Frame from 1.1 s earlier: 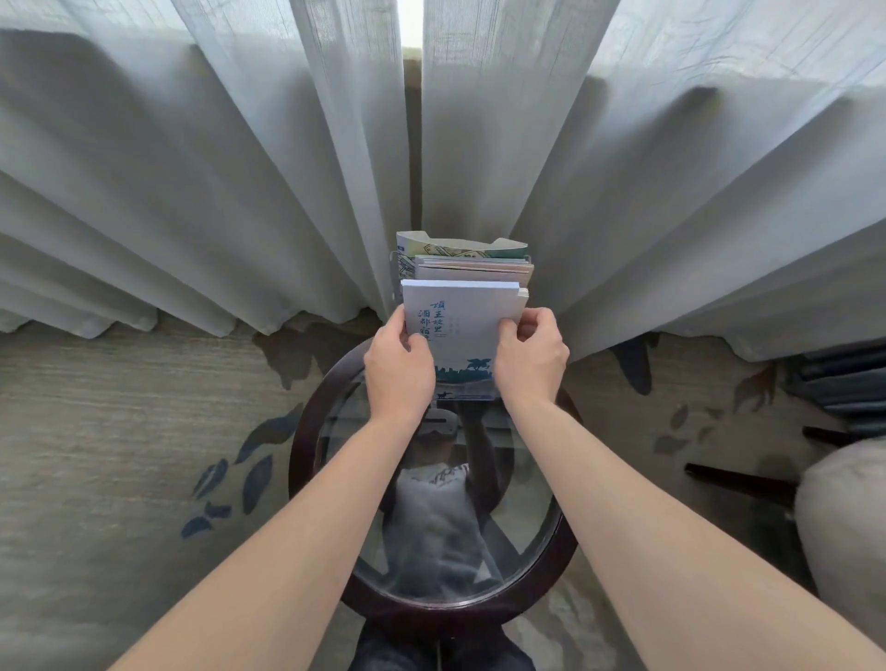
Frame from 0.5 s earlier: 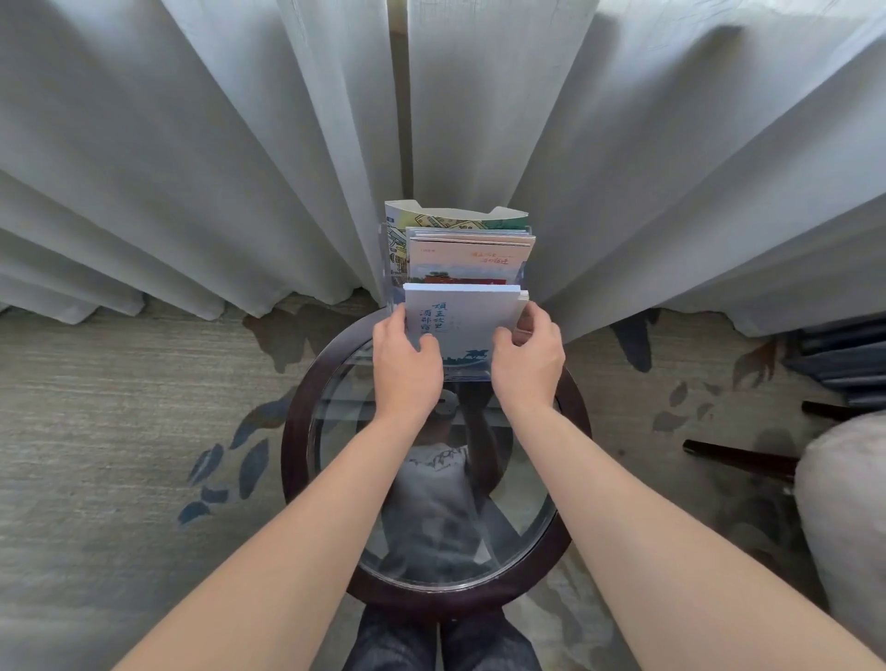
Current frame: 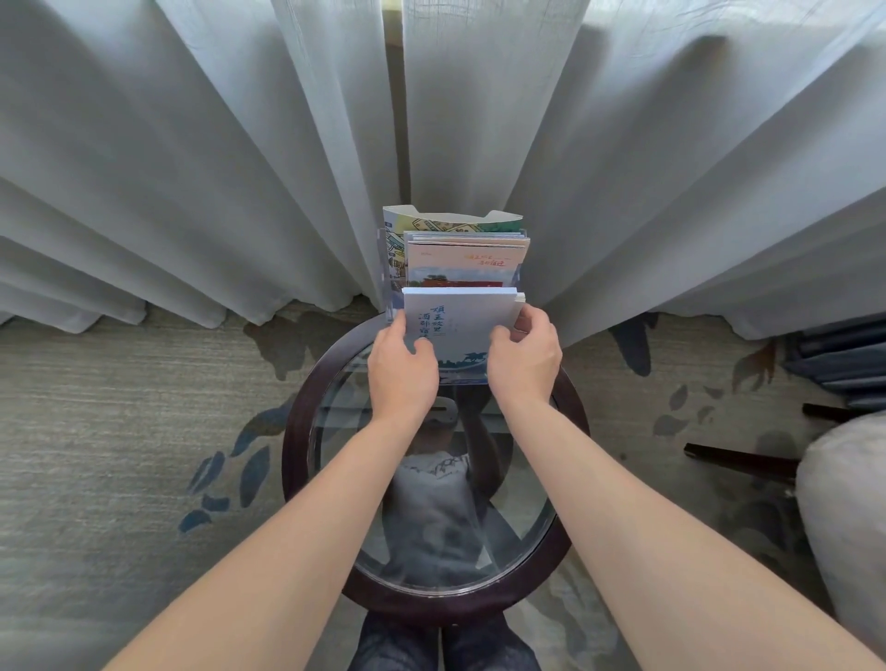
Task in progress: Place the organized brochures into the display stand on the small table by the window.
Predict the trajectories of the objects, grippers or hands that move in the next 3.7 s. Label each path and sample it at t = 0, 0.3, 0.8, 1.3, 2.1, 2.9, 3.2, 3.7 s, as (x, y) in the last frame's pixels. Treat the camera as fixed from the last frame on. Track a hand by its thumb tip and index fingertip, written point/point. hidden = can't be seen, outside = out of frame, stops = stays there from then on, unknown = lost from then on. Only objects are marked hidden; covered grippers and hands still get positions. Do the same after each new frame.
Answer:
left hand: (420, 334)/(402, 305) (414, 309)/(390, 275) (431, 276)/(418, 248) (431, 273)/(432, 264) (420, 267)/(422, 252) (375, 310)/(399, 320) (374, 312)/(392, 324) (405, 350)/(393, 342)
right hand: (499, 325)/(516, 302) (499, 312)/(530, 280) (489, 288)/(520, 244) (494, 282)/(527, 243) (532, 245)/(527, 243) (517, 321)/(496, 325) (515, 330)/(497, 331) (496, 366)/(510, 348)

